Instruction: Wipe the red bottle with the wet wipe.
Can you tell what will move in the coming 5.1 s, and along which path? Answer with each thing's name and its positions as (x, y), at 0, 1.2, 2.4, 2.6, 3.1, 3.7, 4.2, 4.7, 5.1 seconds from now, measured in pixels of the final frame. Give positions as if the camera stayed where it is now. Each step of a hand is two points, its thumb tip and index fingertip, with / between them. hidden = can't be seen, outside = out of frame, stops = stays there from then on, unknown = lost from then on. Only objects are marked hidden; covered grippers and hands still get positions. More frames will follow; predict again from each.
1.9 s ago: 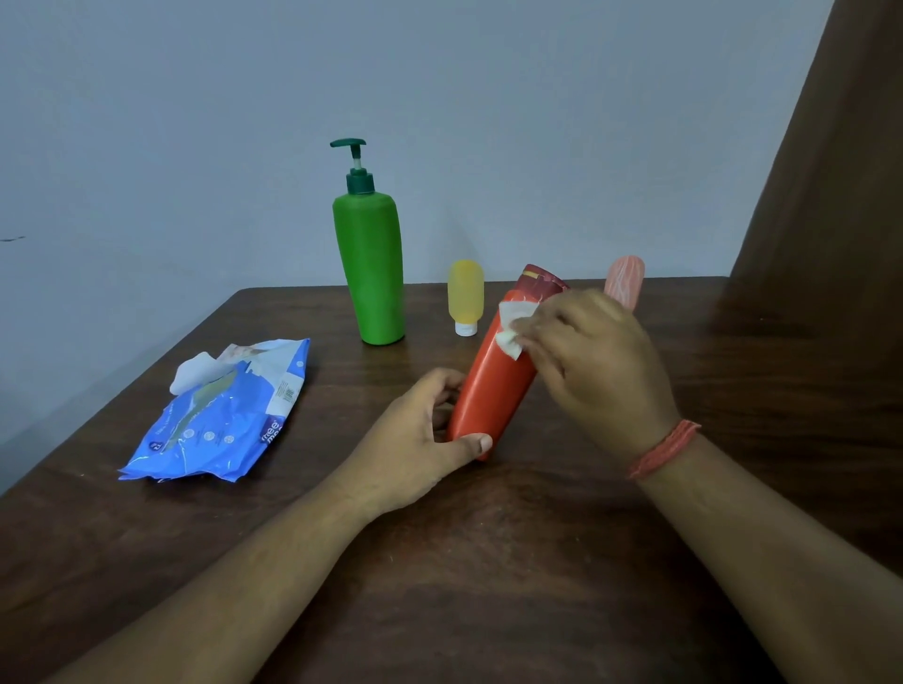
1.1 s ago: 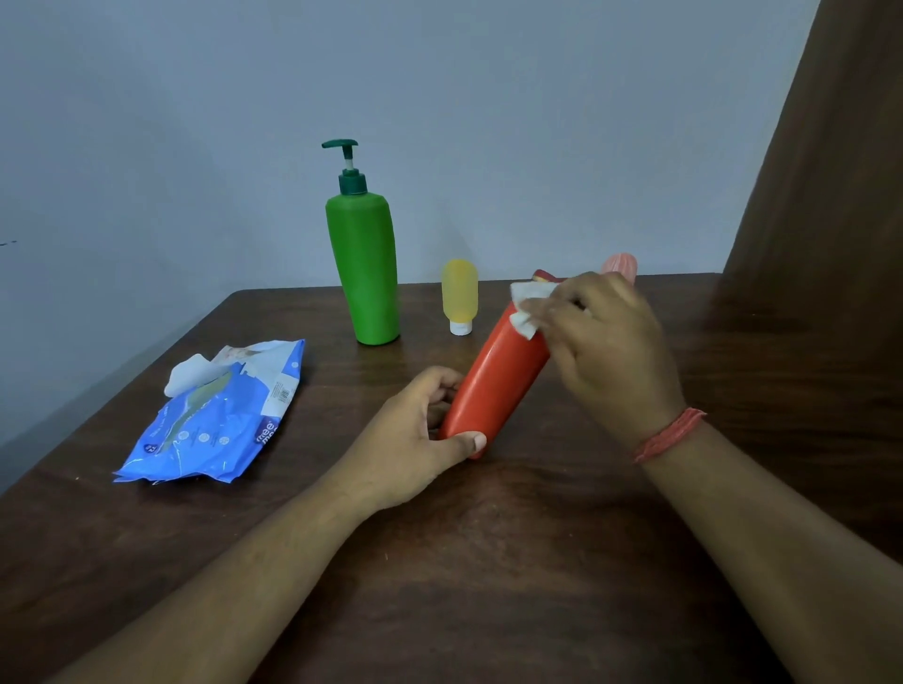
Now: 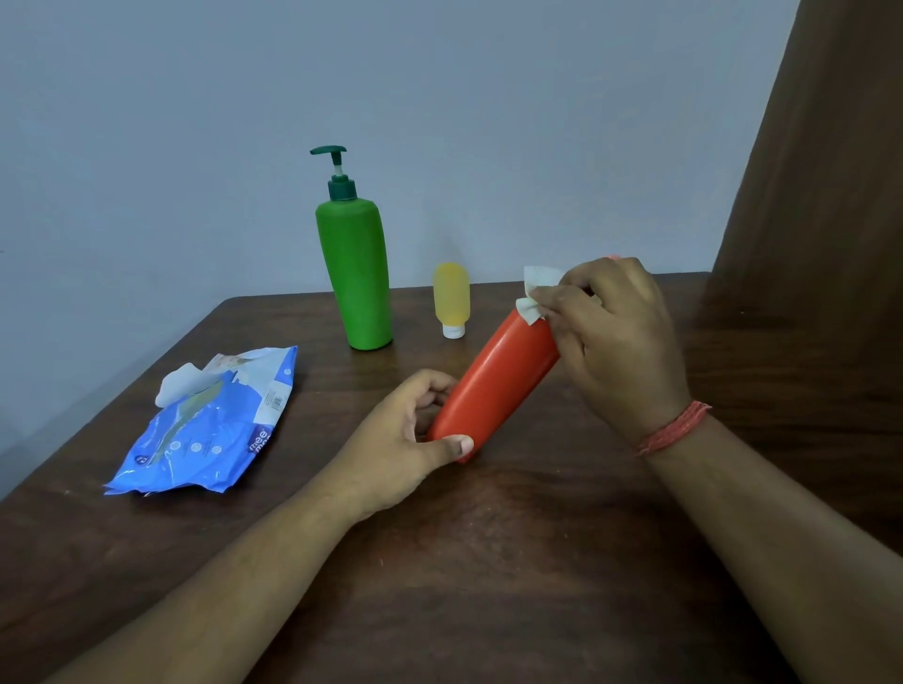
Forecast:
red bottle: (509, 367) (462, 361) (481, 342) (472, 338) (421, 330) (411, 352) (401, 353) (401, 343) (405, 337)
white wet wipe: (538, 292) (519, 293) (557, 300) (514, 336) (459, 398) (437, 380) (426, 397) (465, 378) (471, 386)
left hand: (477, 444)/(469, 390) (435, 418)/(426, 373) (462, 417)/(448, 370) (472, 416)/(454, 372) (435, 389)/(428, 369) (421, 370)/(443, 371) (421, 364)/(449, 371) (431, 372)/(434, 362) (444, 396)/(432, 366)
right hand: (559, 305)/(548, 289) (532, 306)/(519, 290) (569, 287)/(562, 273) (514, 337)/(505, 324) (464, 396)/(453, 388) (453, 392)/(448, 393) (430, 404)/(427, 408) (465, 369)/(457, 361) (466, 378)/(460, 369)

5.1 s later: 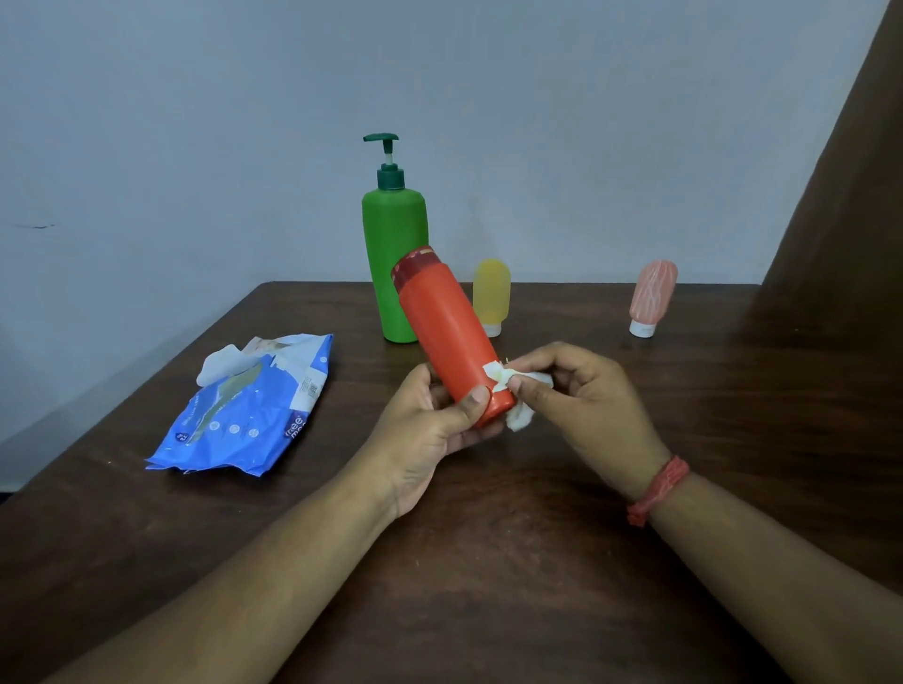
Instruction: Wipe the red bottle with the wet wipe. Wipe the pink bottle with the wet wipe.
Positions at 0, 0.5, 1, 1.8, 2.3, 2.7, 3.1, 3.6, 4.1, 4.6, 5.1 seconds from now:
red bottle: (450, 333) (435, 326) (429, 302) (493, 342) (568, 298) (574, 277) (580, 272) (589, 270) stops
white wet wipe: (516, 388) (505, 391) (509, 391) (587, 352) (668, 328) (687, 332) (688, 333) (712, 329) (771, 333) (774, 326) (753, 320)
left hand: (488, 396)/(474, 364) (475, 373)/(461, 351) (488, 378)/(441, 325) (505, 420)/(478, 349) (567, 360)/(542, 322) (574, 336)/(548, 300) (582, 329)/(554, 292) (580, 333)/(546, 315) (663, 352)/(637, 329) (656, 329)/(630, 305) (664, 338)/(637, 308)
right hand: (512, 379)/(506, 369) (511, 375)/(504, 368) (523, 377)/(525, 370) (600, 336)/(607, 332) (686, 318)/(699, 311) (705, 324)/(714, 317) (709, 323)/(718, 317) (734, 319)/(749, 315) (793, 327)/(811, 323) (798, 321)/(806, 317) (774, 311)/(788, 309)

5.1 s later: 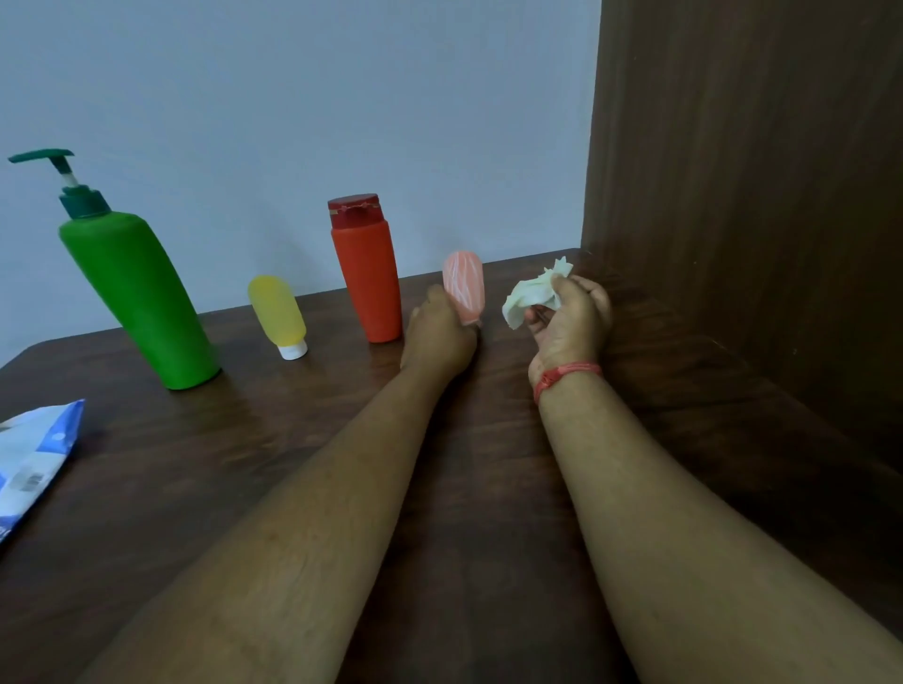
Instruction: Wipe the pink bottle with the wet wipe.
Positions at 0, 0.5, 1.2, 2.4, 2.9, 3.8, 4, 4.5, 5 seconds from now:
small pink bottle: (464, 289) (402, 360) (232, 386) (247, 390) (246, 395) (242, 403) (246, 403) stops
white wet wipe: (535, 292) (476, 307) (288, 397) (287, 398) (293, 376) (303, 369) (311, 365) (279, 407) (260, 418)
left hand: (473, 324)/(446, 296) (428, 404)/(415, 364) (256, 417)/(280, 415) (265, 421)/(277, 424) (253, 430)/(274, 430) (259, 441)/(274, 436) (260, 439)/(276, 436) (265, 432)/(274, 433) (268, 435)/(276, 435)
right hand: (551, 280)/(560, 276) (487, 288)/(492, 286) (291, 399)/(278, 387) (282, 402)/(284, 392) (293, 384)/(295, 373) (304, 373)/(303, 361) (313, 360)/(312, 348) (284, 410)/(282, 396) (260, 424)/(268, 408)

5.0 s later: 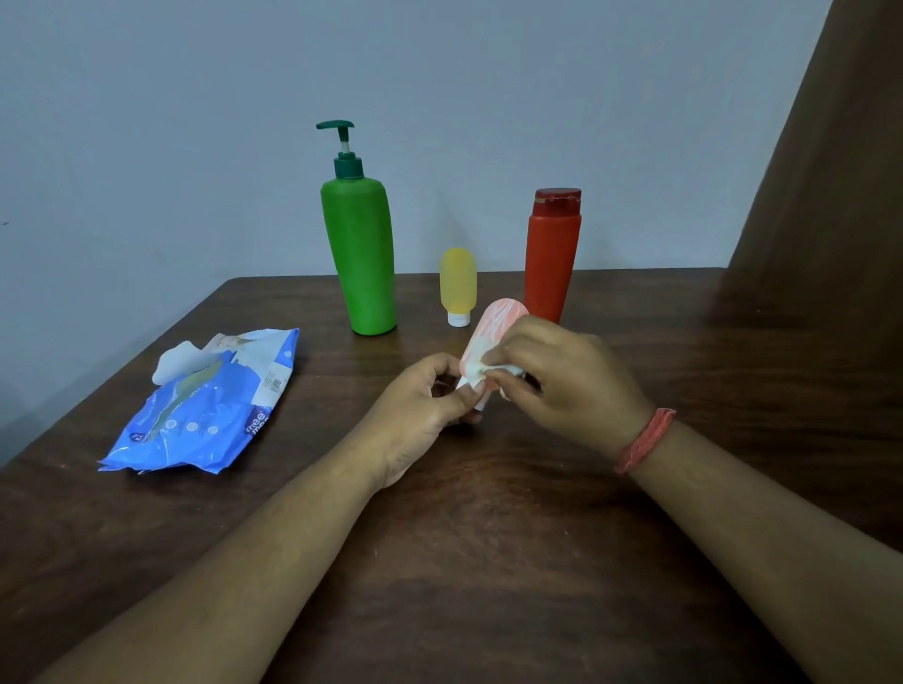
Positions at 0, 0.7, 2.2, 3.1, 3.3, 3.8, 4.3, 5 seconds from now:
white wet wipe: (485, 367) (495, 360) (490, 354) (509, 336) (508, 339) (538, 319) (508, 320) (530, 316)
left hand: (489, 382)/(487, 384) (494, 382)/(490, 381) (486, 371)/(461, 363) (483, 382)/(459, 371) stops
right hand: (492, 371)/(487, 360) (502, 363)/(497, 351) (508, 374)/(501, 363) (521, 351)/(514, 339) (516, 359)/(510, 346) (544, 326)/(543, 311) (523, 339)/(518, 327) (548, 321)/(539, 304)

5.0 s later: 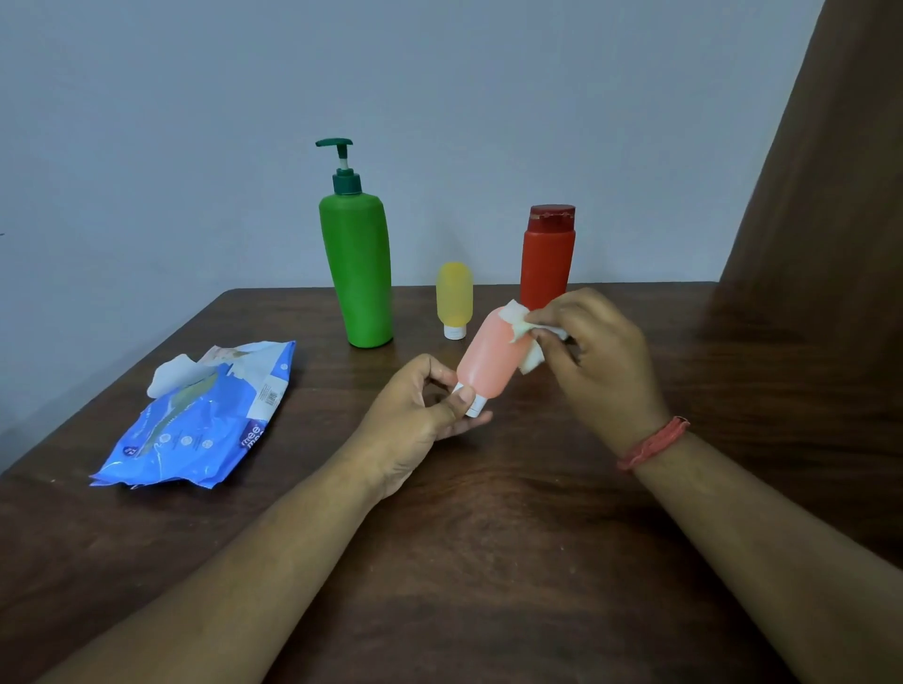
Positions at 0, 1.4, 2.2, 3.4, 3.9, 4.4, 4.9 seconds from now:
small pink bottle: (492, 357) (477, 337) (465, 330) (467, 369) (491, 349) (497, 346) (501, 357)
white wet wipe: (526, 330) (504, 347) (482, 374) (484, 371) (542, 342) stops
left hand: (471, 391)/(457, 391) (471, 376)/(453, 379) (458, 369)/(444, 373) (476, 390)/(458, 370) (467, 380)/(454, 359) (456, 377)/(460, 349) (469, 380)/(467, 365)
right hand: (545, 335)/(535, 318) (510, 354)/(508, 347) (493, 375)/(490, 370) (503, 381)/(488, 363) (548, 334)/(542, 329) stops

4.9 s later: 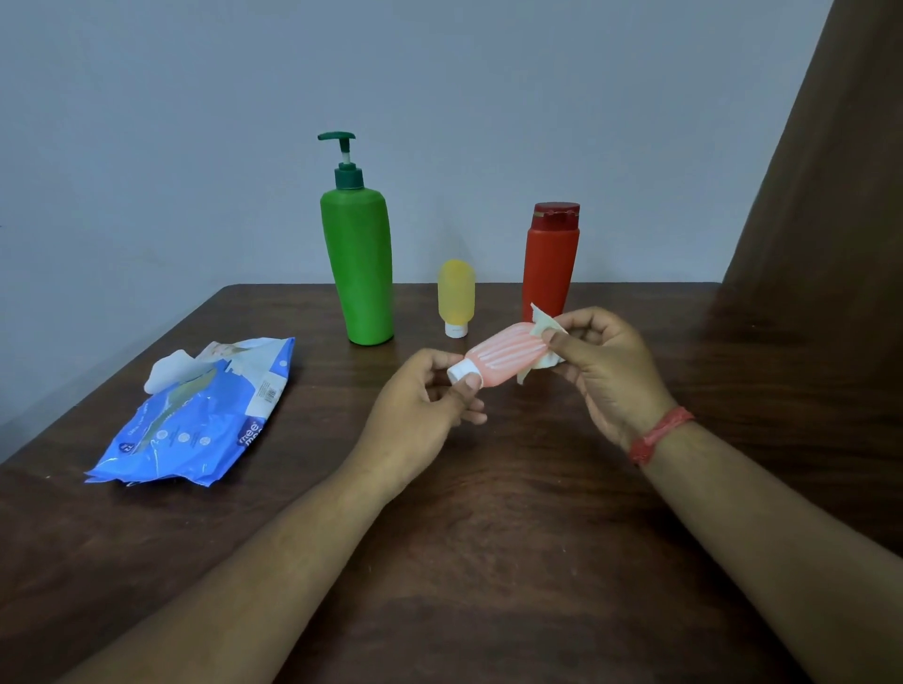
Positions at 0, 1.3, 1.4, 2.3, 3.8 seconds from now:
small pink bottle: (502, 355) (479, 352) (485, 354) (481, 351) (490, 359)
white wet wipe: (545, 340) (489, 365) (509, 360) (500, 354) (508, 353)
left hand: (471, 379)/(469, 364) (463, 379)/(451, 371) (468, 382)/(456, 372) (468, 391)/(448, 383) (484, 404)/(460, 387)
right hand: (546, 331)/(548, 323) (499, 388)/(482, 358) (521, 370)/(502, 344) (512, 372)/(500, 356) (524, 366)/(511, 350)

